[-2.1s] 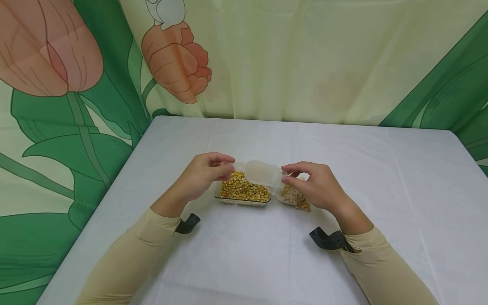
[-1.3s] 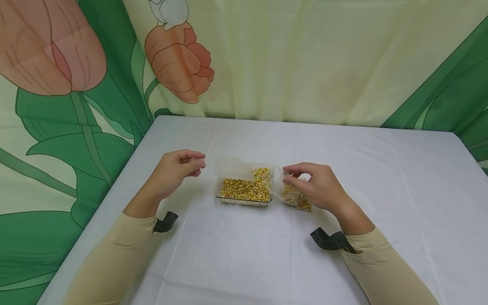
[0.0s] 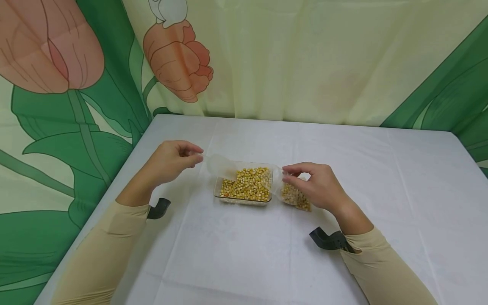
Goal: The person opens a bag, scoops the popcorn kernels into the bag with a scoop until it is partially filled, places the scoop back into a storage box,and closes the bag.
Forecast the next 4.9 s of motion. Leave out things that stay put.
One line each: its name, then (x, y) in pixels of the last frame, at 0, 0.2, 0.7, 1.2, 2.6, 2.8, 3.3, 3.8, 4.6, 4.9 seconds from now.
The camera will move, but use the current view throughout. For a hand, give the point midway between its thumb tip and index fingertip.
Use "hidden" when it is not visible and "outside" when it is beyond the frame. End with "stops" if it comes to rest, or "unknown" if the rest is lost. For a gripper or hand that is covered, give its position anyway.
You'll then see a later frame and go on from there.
translucent plastic scoop: (220, 166) (222, 166) (226, 168) (229, 172) (229, 174) (229, 174) (231, 174) (235, 173) stops
left hand: (203, 156) (205, 157) (212, 159) (214, 168) (214, 168) (214, 168) (218, 171) (220, 171) stops
right hand: (287, 176) (287, 176) (288, 175) (288, 175) (277, 176) (280, 175) (286, 174) stops

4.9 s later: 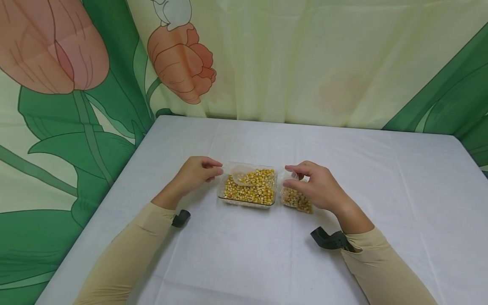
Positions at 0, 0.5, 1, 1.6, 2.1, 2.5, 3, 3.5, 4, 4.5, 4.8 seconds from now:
translucent plastic scoop: (239, 175) (240, 175) (241, 174) (243, 175) (238, 171) (243, 169) (255, 170) (259, 172) (264, 174) (269, 174) (270, 173)
left hand: (224, 170) (224, 169) (221, 168) (218, 169) (211, 166) (216, 164) (227, 165) (233, 165) (241, 165) (248, 163) (251, 162)

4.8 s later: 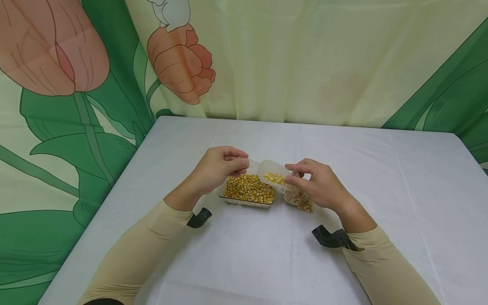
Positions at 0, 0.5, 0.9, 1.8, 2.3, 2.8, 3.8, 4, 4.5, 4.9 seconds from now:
translucent plastic scoop: (269, 172) (271, 171) (272, 170) (257, 164) (238, 171) (223, 168) (222, 169) (224, 172) (231, 177) (236, 180)
left hand: (250, 161) (252, 160) (252, 160) (230, 155) (211, 156) (205, 149) (213, 152) (216, 155) (215, 163) (219, 172)

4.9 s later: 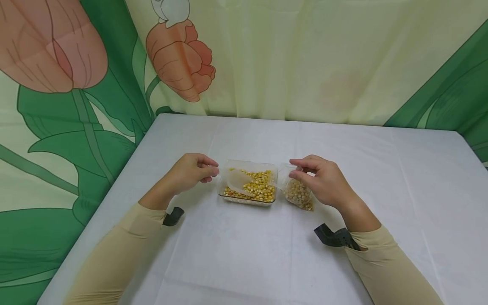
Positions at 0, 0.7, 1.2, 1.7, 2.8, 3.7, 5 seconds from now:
translucent plastic scoop: (236, 179) (244, 184) (244, 183) (245, 183) (246, 184) (244, 170) (263, 170)
left hand: (219, 170) (227, 178) (227, 177) (226, 178) (222, 179) (213, 168) (237, 162)

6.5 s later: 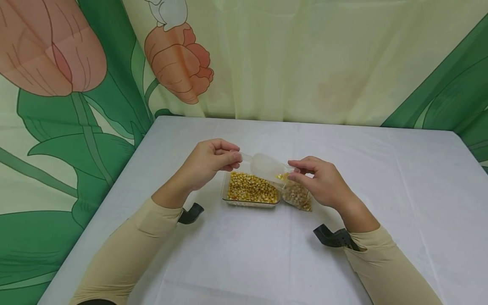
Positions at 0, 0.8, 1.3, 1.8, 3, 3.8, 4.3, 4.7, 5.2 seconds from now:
translucent plastic scoop: (265, 167) (255, 164) (244, 165) (244, 172) (243, 175) (236, 174) stops
left hand: (241, 154) (226, 151) (216, 159) (219, 166) (220, 173) (220, 168) (232, 165) (254, 175) (275, 188)

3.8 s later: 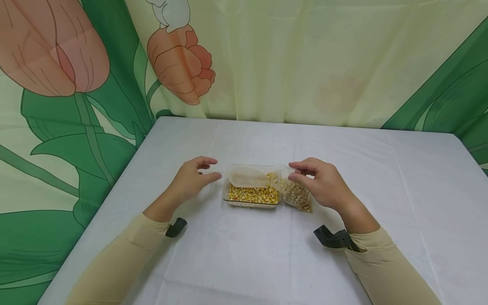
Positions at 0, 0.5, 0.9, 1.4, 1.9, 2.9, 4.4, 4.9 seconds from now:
clear plastic bag of popcorn kernels: (294, 191) (294, 190) (294, 191) (295, 190) (295, 192) (295, 185) (297, 181) (300, 178)
left hand: (221, 168) (233, 165) (255, 176) (276, 189) (285, 189) (286, 177) (289, 160) (291, 155)
right hand: (293, 172) (293, 172) (293, 172) (293, 172) (293, 172) (301, 162) (326, 163) (331, 167)

